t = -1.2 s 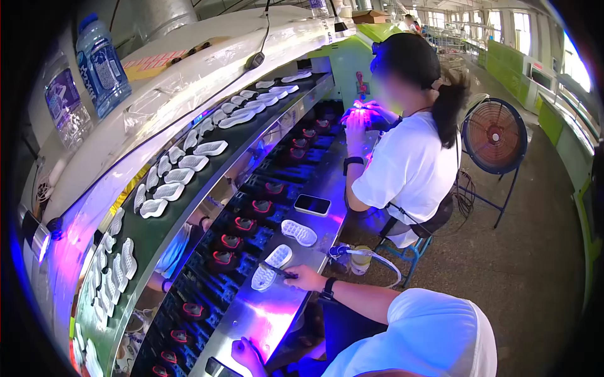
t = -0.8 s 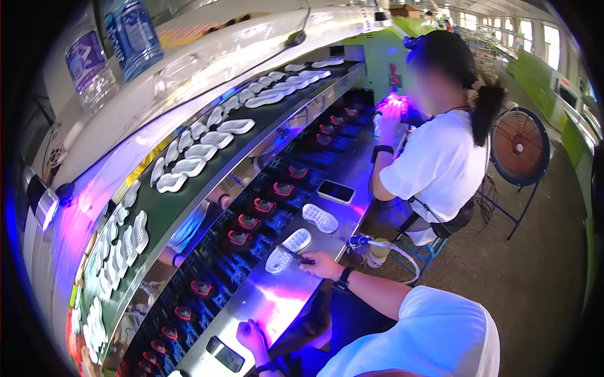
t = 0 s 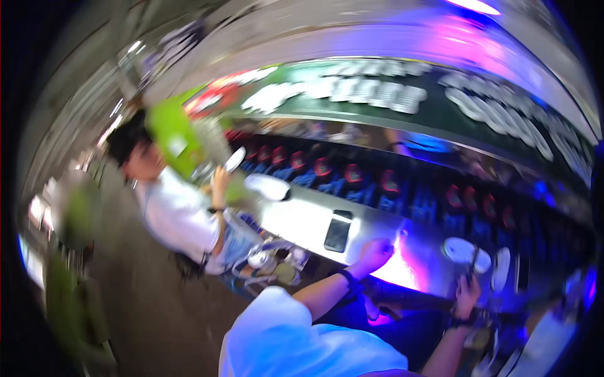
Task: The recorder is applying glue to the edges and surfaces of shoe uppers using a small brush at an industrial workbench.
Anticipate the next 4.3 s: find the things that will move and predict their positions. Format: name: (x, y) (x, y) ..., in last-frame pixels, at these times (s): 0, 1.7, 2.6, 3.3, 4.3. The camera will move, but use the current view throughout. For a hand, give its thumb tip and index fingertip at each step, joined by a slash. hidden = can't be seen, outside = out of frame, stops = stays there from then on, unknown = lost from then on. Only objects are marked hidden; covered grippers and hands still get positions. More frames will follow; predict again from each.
small glue brush: (471, 267) (457, 265) (462, 277) (447, 284) (444, 308)
black shoe upper with red laces: hidden (428, 192) (428, 269) (422, 277) (418, 279)
left hand: (393, 248)/(389, 248) (438, 180)/(430, 172) (423, 262)/(432, 244) (411, 278)/(427, 273) (406, 271)/(421, 256)
right hand: (462, 277)/(464, 274) (450, 277)/(457, 268) (458, 288)/(462, 279) (443, 297)/(448, 285) (441, 317)/(440, 310)

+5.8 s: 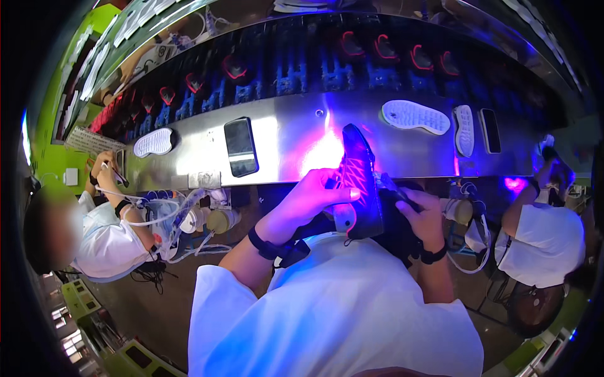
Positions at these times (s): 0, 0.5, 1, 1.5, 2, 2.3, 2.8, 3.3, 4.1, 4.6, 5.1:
small glue brush: (398, 192) (396, 186) (416, 185) (410, 169) (405, 184) (388, 152) (424, 162) (421, 143) (434, 157) (425, 157) (412, 152)
black shoe upper with red laces: (359, 184) (337, 159) (353, 158) (349, 166) (343, 171) (343, 144) (252, 65) (292, 62) stops
black shoe upper with red laces: (351, 43) (351, 43) (351, 43) (351, 43) (351, 43) (351, 43) (351, 43) (307, 45) (397, 37) (457, 110) (373, 186)
left hand: (356, 195)/(357, 184) (343, 164)/(341, 151) (348, 145)/(356, 151) (330, 156)/(351, 164) (320, 160)/(355, 174) (339, 144)/(347, 125) (267, 57)/(259, 58) (332, 41)/(327, 40) (358, 35)/(348, 31) (339, 117)/(330, 103) (363, 187)/(377, 176)
right hand: (398, 199)/(399, 184) (401, 201)/(398, 187) (420, 202)/(423, 185) (417, 183)/(416, 162) (397, 191)/(399, 171) (390, 172)/(393, 154) (422, 181)/(424, 168) (423, 165)/(426, 151) (432, 174)/(435, 161) (424, 169)/(425, 159) (413, 170)/(416, 152)

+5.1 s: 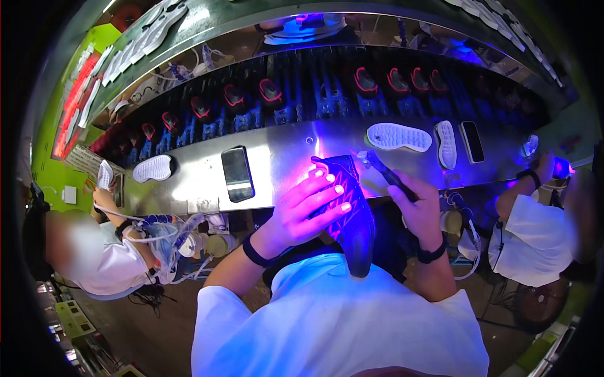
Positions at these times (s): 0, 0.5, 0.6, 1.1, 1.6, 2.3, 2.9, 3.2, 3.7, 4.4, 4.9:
small glue brush: (387, 173) (390, 214) (393, 211) (397, 204) (387, 210) (395, 192) (388, 186) (371, 199) (391, 206) (398, 190) (377, 190)
black shoe upper with red laces: (349, 212) (340, 198) (347, 198) (356, 192) (333, 195) (349, 200) (350, 206) (335, 202) (338, 183) (349, 193) (337, 198)
left hand: (336, 214)/(346, 202) (326, 205)/(342, 197) (329, 203)/(346, 194) (329, 199)/(351, 175) (314, 197)/(322, 173) (342, 238)/(347, 201) (348, 228)/(351, 203) (332, 210)/(335, 202) (338, 190)/(335, 180) (325, 176)/(342, 185) (317, 194)/(344, 206)
right hand: (389, 192)/(391, 173) (394, 227)/(390, 209) (395, 224)/(392, 208) (399, 218)/(395, 202) (387, 223)/(385, 211) (392, 204)/(391, 190) (391, 200)/(387, 186) (376, 214)/(372, 202) (395, 220)/(390, 204) (409, 203)/(404, 183) (381, 205)/(377, 184)

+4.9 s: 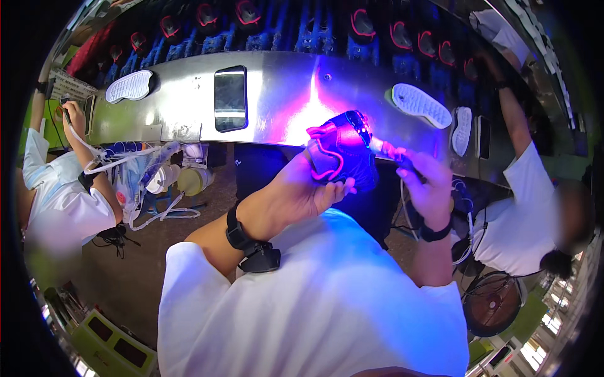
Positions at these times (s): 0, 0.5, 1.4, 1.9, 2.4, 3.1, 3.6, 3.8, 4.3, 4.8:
small glue brush: (396, 156) (407, 150) (425, 180) (434, 156) (430, 138) (441, 159) (432, 149) (421, 146) (412, 158) (421, 162)
black shoe upper with red laces: (343, 151) (371, 126) (408, 149) (291, 3) (340, 18) stops
black shoe upper with red laces: (362, 25) (362, 25) (362, 25) (362, 25) (347, 24) (390, 37) (412, 99) (391, 165) (382, 166) (401, 158)
left hand: (327, 142)/(358, 166) (356, 151)/(350, 104) (357, 144)/(388, 124) outside/(286, 0) (342, 12)/(336, 12) (379, 22)/(366, 18) (378, 121)/(368, 87) (372, 162)/(391, 135) (364, 164)/(393, 168) (380, 159)/(409, 161)
right hand: (396, 174)/(398, 151) (404, 170)/(407, 155) (421, 192)/(425, 169) (427, 170)/(431, 155) (424, 154)/(428, 141) (434, 172)/(438, 159) (428, 162)/(432, 144) (421, 159)/(425, 140) (412, 174)/(414, 154) (421, 176)/(422, 159)

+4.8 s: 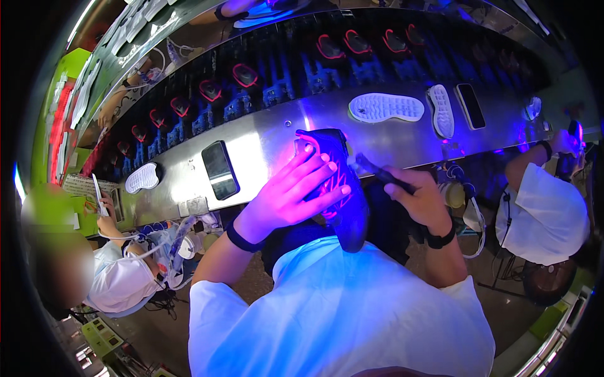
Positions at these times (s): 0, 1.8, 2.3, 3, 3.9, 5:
small glue brush: (382, 174) (382, 166) (372, 169) (399, 183) (360, 165) (418, 149)
black shoe upper with red laces: (338, 187) (333, 183) (316, 186) (326, 153) (296, 183) (257, 78)
left hand: (323, 194)/(346, 187) (336, 211)/(340, 183) (326, 194)/(328, 185) (333, 151)/(332, 146) (286, 179)/(322, 190) (261, 62)/(254, 67)
right hand: (387, 191)/(382, 170) (387, 182)/(380, 164) (372, 184)/(371, 168) (401, 199)/(399, 180) (369, 178)/(362, 157) (417, 169)/(417, 151)

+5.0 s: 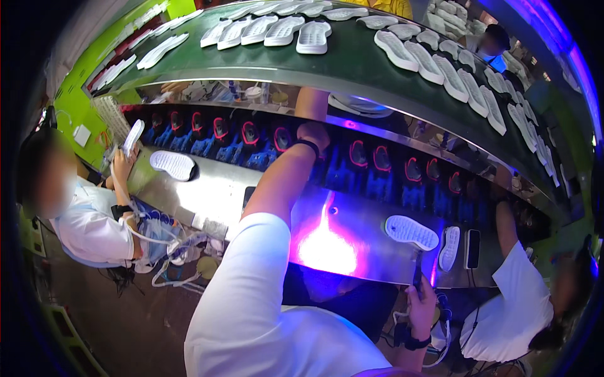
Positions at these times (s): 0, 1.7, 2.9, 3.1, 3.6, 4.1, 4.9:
small glue brush: (417, 273) (403, 263) (399, 295) (399, 296) (390, 298) (396, 282) (399, 272)
black shoe upper with red laces: (317, 148) (337, 148) stops
black shoe upper with red laces: (359, 154) (364, 272) (376, 278) (377, 276) (357, 274) (355, 273) (368, 274)
left hand: (325, 133)/(317, 133) (351, 269)/(363, 251) (356, 275)/(379, 271) (355, 273)/(381, 266) (335, 267)/(357, 251) (339, 288)/(353, 259) (358, 294)/(369, 270)
right hand: (410, 289)/(416, 275) (401, 276)/(407, 262) (396, 306)/(399, 292) (395, 307)/(397, 293) (384, 308)/(387, 296) (395, 295)/(399, 279) (396, 284)/(397, 271)

